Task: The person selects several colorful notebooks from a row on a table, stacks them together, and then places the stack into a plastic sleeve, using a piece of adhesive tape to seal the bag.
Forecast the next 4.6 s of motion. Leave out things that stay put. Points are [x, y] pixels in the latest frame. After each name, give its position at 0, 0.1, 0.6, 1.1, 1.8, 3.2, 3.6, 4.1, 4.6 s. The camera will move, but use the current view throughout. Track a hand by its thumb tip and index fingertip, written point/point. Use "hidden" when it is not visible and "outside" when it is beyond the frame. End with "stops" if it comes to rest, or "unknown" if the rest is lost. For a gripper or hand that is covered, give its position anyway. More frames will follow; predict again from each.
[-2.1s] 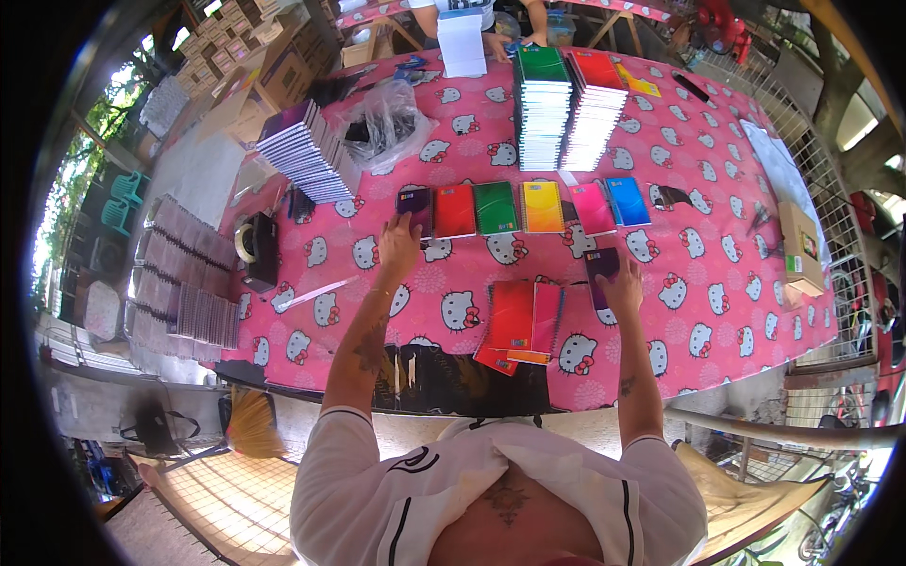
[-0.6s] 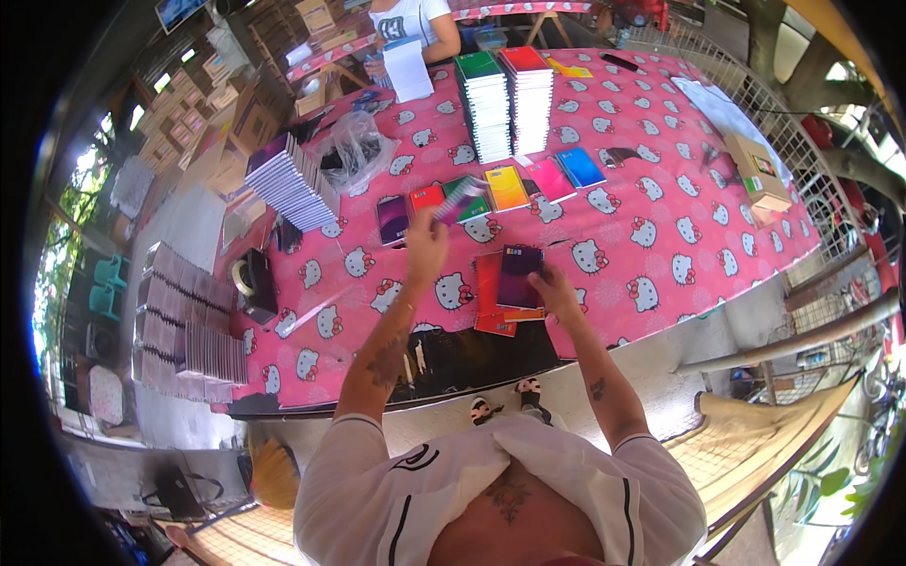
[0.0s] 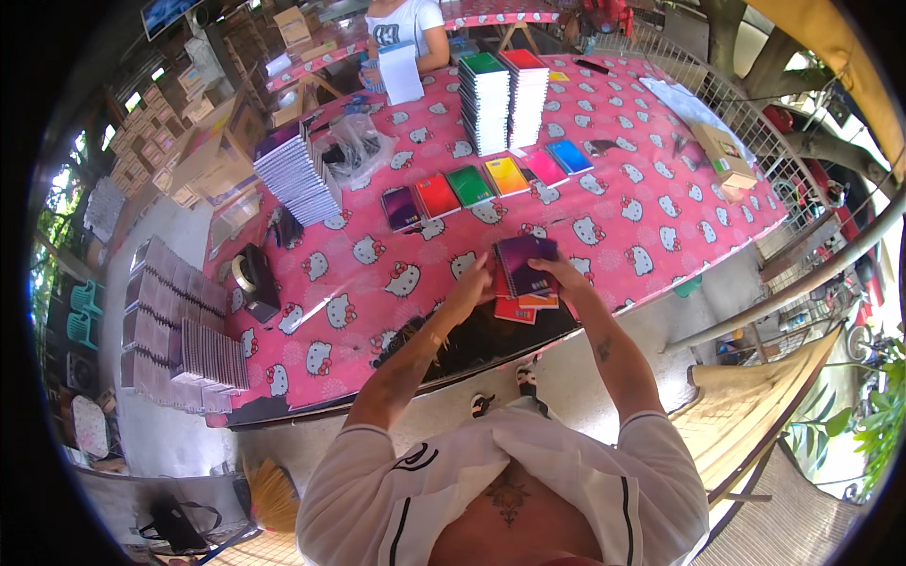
stack of colorful spiral notebooks: [522, 284] [532, 286] [499, 287] [495, 285] [507, 295] [325, 357] [331, 319] [345, 305] [345, 305]
clear plastic sleeve: [331, 328] [331, 328] [331, 328] [331, 328] [331, 328] [331, 328] [371, 337] [363, 336] [357, 344]
left hand: [498, 279]/[490, 253] [499, 304]/[496, 265] [502, 314]/[478, 268] [508, 310]/[481, 270] [525, 311]/[504, 246] [309, 353]/[313, 355] [313, 310]/[317, 317] [327, 291]/[318, 310] [328, 372]/[325, 370]
right hand: [528, 259]/[530, 252] [536, 267]/[531, 265] [506, 308]/[520, 252] [493, 309]/[507, 267] [496, 316]/[503, 279] [373, 328]/[362, 308] [401, 357]/[387, 332] [374, 305]/[380, 298] [399, 350]/[394, 342]

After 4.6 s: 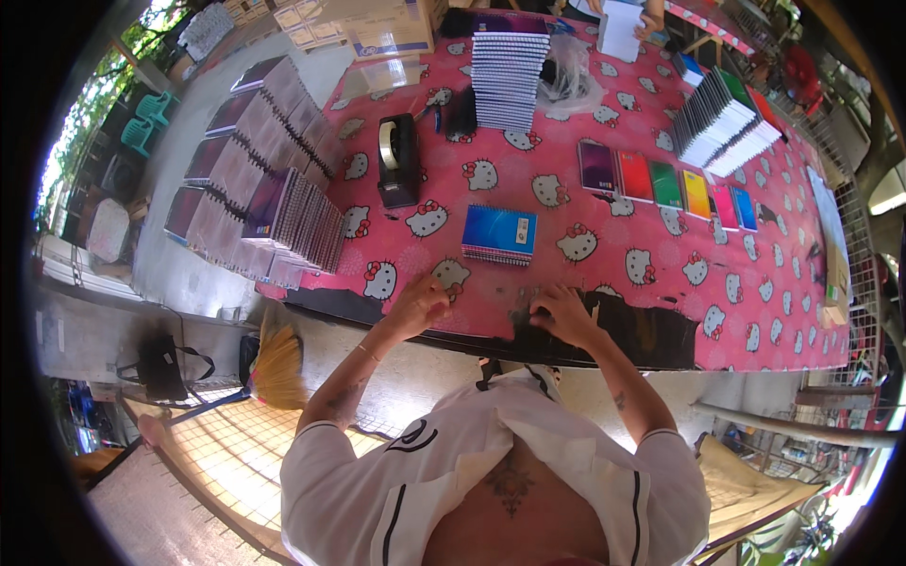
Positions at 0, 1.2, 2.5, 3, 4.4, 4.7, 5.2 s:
clear plastic sleeve: [491, 280] [494, 224] [500, 230] [497, 234] [481, 233] [485, 238] [491, 230]
left hand: [447, 298]/[445, 294] [500, 185]/[498, 177] [502, 245]/[507, 231] [433, 236]/[426, 220] [498, 279]/[488, 261] [503, 297]/[505, 279] [449, 229]/[448, 213]
right hand: [537, 310]/[536, 299] [478, 277]/[484, 249] [512, 261]/[511, 226] [515, 263]/[513, 242] [495, 243]/[500, 220] [495, 216]/[499, 212] [535, 198]/[524, 194]

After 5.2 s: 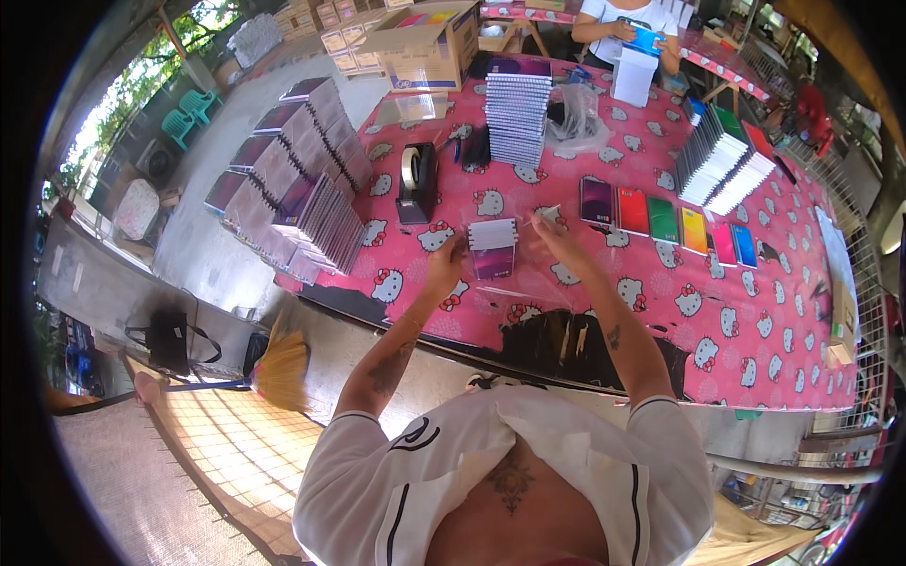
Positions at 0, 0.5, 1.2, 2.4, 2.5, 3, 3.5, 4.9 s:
left hand: [457, 246]/[457, 232] [404, 198]/[406, 197] [465, 227]/[471, 214] [480, 254]/[482, 234] [482, 255]/[484, 238] [486, 231]/[477, 226] [413, 195]/[412, 196] [499, 259]/[489, 216]
right hand: [533, 221]/[526, 219] [472, 251]/[475, 229] [467, 252]/[470, 230] [498, 256]/[494, 236] [499, 257]/[496, 241] [500, 237]/[504, 211] [502, 235]/[503, 222] [484, 283]/[470, 281]

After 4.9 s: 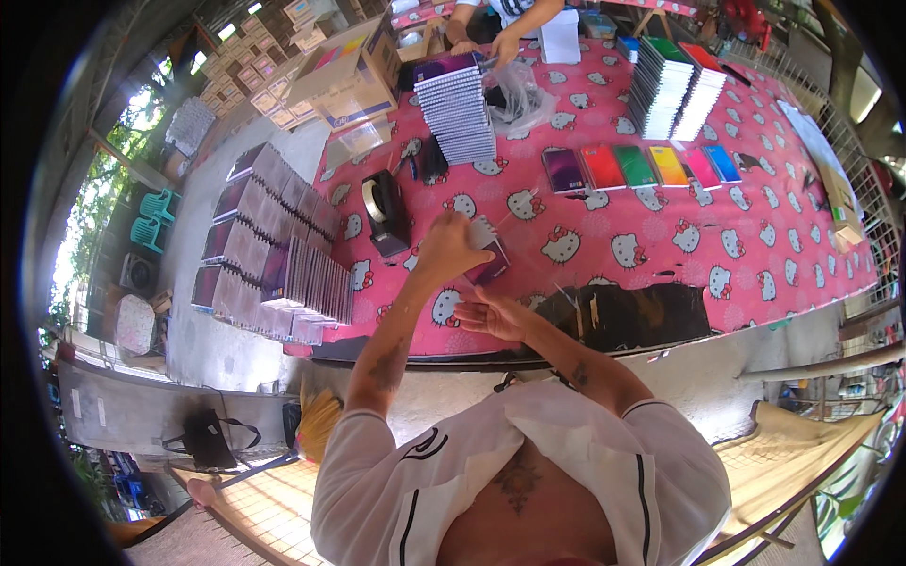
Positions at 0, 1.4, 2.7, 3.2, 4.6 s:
left hand: [486, 261]/[462, 223] [393, 253]/[393, 250] [471, 260]/[471, 237] [477, 254]/[476, 247] [449, 245]/[445, 241]
right hand: [480, 288]/[466, 291] [472, 276]/[469, 254] [486, 254]/[480, 231] [496, 264]/[492, 245] [500, 255]/[503, 233]

